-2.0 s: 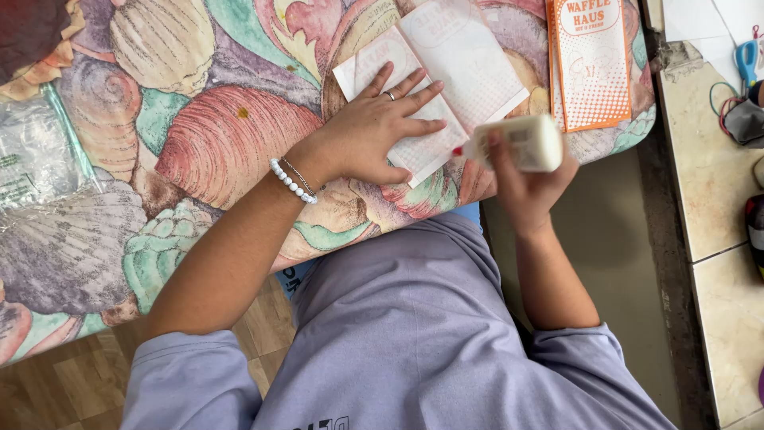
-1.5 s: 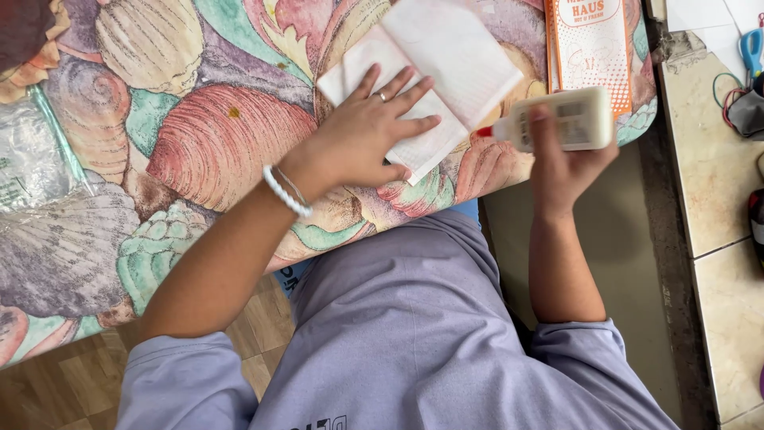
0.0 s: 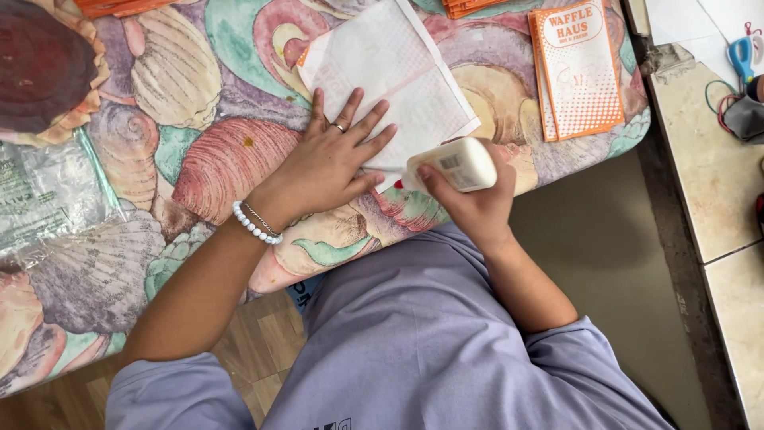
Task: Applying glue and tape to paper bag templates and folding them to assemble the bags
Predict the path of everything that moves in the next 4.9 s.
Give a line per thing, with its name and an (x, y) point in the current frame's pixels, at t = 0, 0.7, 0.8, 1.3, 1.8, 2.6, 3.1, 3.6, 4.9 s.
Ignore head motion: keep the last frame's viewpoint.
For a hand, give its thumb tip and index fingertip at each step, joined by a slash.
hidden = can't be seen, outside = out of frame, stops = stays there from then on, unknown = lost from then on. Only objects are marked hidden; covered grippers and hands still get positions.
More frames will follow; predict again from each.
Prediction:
white glue bottle with red tip: (451, 166) (436, 172) (449, 164) (448, 165) (456, 162) (504, 135) (513, 132) (524, 129) (685, 132)
left hand: (381, 180)/(396, 131) (380, 181)/(394, 123) (379, 180)/(393, 122) (378, 185)/(394, 121) (376, 185)/(392, 122) (376, 183)/(392, 117) (376, 184)/(391, 118) (375, 183)/(391, 117) (382, 115)/(349, 61)
right hand: (427, 171)/(459, 147) (407, 173)/(434, 153) (420, 164)/(447, 151) (418, 166)/(443, 154) (425, 159)/(456, 153) (481, 129)/(520, 119) (487, 124)/(527, 119) (498, 119)/(539, 111) (694, 145)/(688, 121)

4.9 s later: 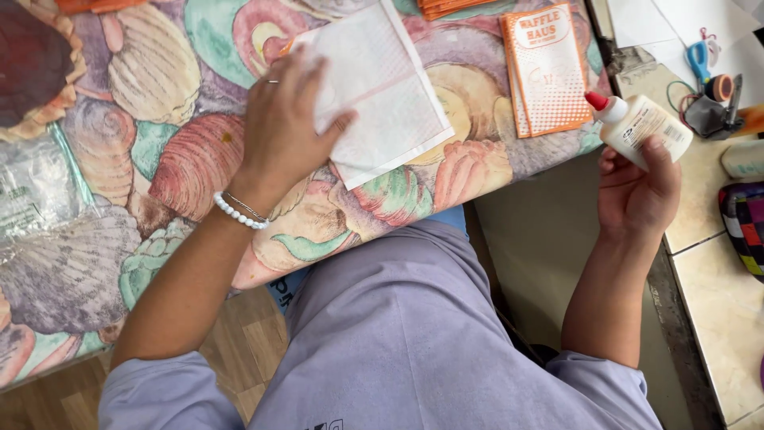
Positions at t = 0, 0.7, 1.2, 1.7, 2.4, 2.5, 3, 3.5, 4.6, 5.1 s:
white glue bottle with red tip: (643, 129) (707, 156) (716, 149) (706, 152) stops
orange and white paper bag template: (368, 93) (385, 96) (397, 126) (399, 129) (438, 155) (427, 170) (433, 176) (437, 186) (408, 170) (389, 185)
left hand: (356, 112)/(324, 60) (326, 80)/(326, 43) (352, 164)/(361, 142) (386, 134)/(369, 89) (397, 186)/(381, 158) (391, 193)/(380, 143) (392, 161)/(392, 154) (390, 168)/(387, 161) (376, 162)/(378, 152) (394, 171)/(369, 102)
right hand: (649, 140)/(645, 118) (694, 147)/(739, 140) (706, 130)/(745, 127) (738, 161)/outside (449, 139)/(529, 72) (439, 149)/(523, 78) (465, 156)/(558, 87) (483, 157)/(572, 96) (464, 138)/(466, 138) (416, 170)/(437, 72)

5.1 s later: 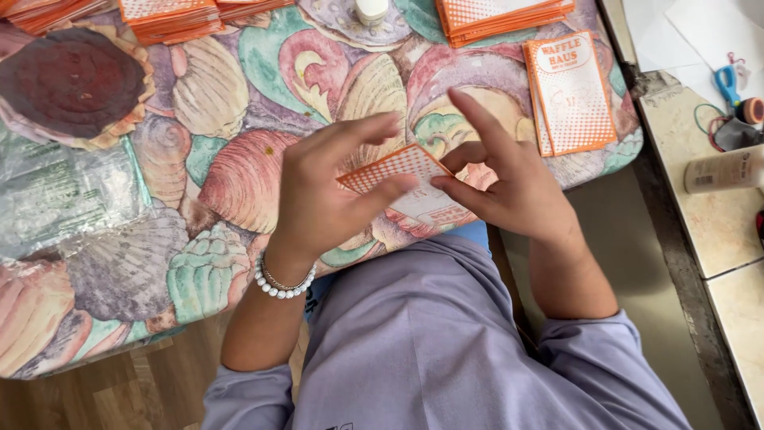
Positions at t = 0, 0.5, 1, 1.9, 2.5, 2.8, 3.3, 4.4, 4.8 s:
orange and white paper bag template: (412, 189) (418, 168) (428, 169) (416, 166) (427, 175) (431, 173) (439, 180) (442, 187) (434, 167)
left hand: (416, 175)/(396, 113) (352, 142)/(341, 133) (350, 150)/(337, 142) (367, 159)/(358, 155) (375, 167)/(364, 164) (372, 168)/(361, 165) (371, 181)/(362, 181) (364, 164)/(359, 160) (353, 145)/(351, 133)
right hand: (438, 178)/(459, 87) (468, 170)/(509, 107) (493, 152)/(536, 116) (461, 148)/(480, 148) (483, 157)/(505, 158) (481, 163)/(508, 154) (507, 174)/(525, 177) (515, 151)/(541, 139) (486, 122)/(487, 119)

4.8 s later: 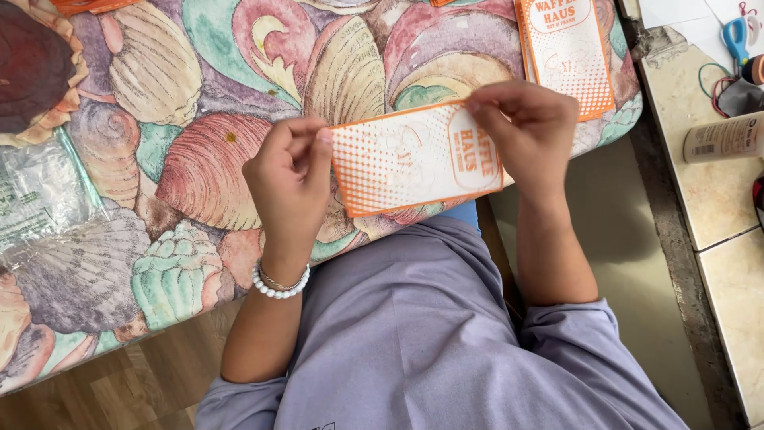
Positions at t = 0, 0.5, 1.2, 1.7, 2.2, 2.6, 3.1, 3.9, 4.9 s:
orange and white paper bag template: (417, 156) (410, 142) (408, 141) (412, 141) (410, 145) (408, 148) (413, 145) (463, 181) (567, 59)
left hand: (324, 137)/(320, 123) (380, 184)/(378, 133) (380, 181)/(375, 133) (380, 181)/(366, 125) (368, 173)/(356, 125) (364, 180)/(358, 130) (364, 184)/(359, 133) (454, 255)/(433, 210) (546, 83)/(525, 42)
right hand: (473, 102)/(474, 98) (437, 101)/(425, 90) (444, 125)/(436, 89) (460, 114)/(451, 90) (457, 107)/(450, 88) (403, 135)/(394, 105) (460, 115)/(462, 84) (476, 206)/(523, 162) (566, 66)/(579, 28)

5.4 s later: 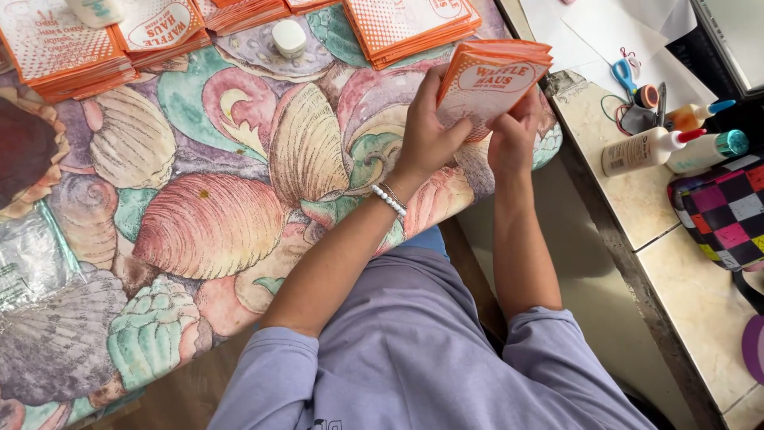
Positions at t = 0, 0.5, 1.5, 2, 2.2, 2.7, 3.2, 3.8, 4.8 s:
thin stack of orange and white paper bags: (492, 86) (490, 98) (425, 22) hidden hidden hidden hidden hidden hidden
thick stack of orange and white paper bags: (411, 23) (411, 23) (408, 19) (452, 22) (392, 24) (376, 36) (368, 52) (350, 49) (309, 50)
left hand: (465, 120)/(461, 76) (461, 107)/(455, 103) (382, 14)/(358, 4) (399, 44)/(399, 29) (363, 70)/(350, 28) (367, 82)/(341, 47) (354, 50)/(334, 53) (346, 34)/(321, 31) (275, 12)/(265, 10)
right hand: (490, 124)/(503, 81) (491, 119)/(515, 80) (428, 20)/(448, 11) (435, 40)/(447, 29) (408, 47)/(412, 23) (387, 88)/(394, 71) (385, 84)/(390, 75) (371, 85)/(366, 69) (354, 94)/(360, 73)

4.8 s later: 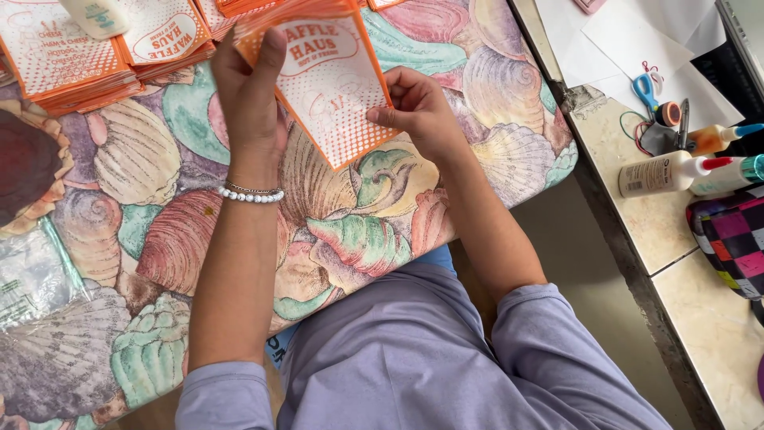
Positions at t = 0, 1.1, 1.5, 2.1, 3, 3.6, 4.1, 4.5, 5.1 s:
thick stack of orange and white paper bags: (322, 79) (368, 72) (367, 69) (356, 63) (354, 64) (355, 109) (367, 103) (344, 116) (343, 122)
left hand: (288, 38)/(277, 32) (352, 99)/(344, 89) (351, 82)/(335, 80) (345, 100)/(317, 80) (338, 103)/(331, 99) (336, 118)/(305, 71) (342, 119)/(316, 114) (308, 92)/(265, 79) (323, 181)/(318, 63)
right hand: (368, 117)/(375, 95) (387, 97)/(376, 69) (381, 90)/(377, 78) (364, 106)/(372, 65) (374, 108)/(401, 30) (390, 96)/(391, 49) (395, 105)/(403, 73) (383, 112)/(386, 75) (368, 167)/(337, 44)

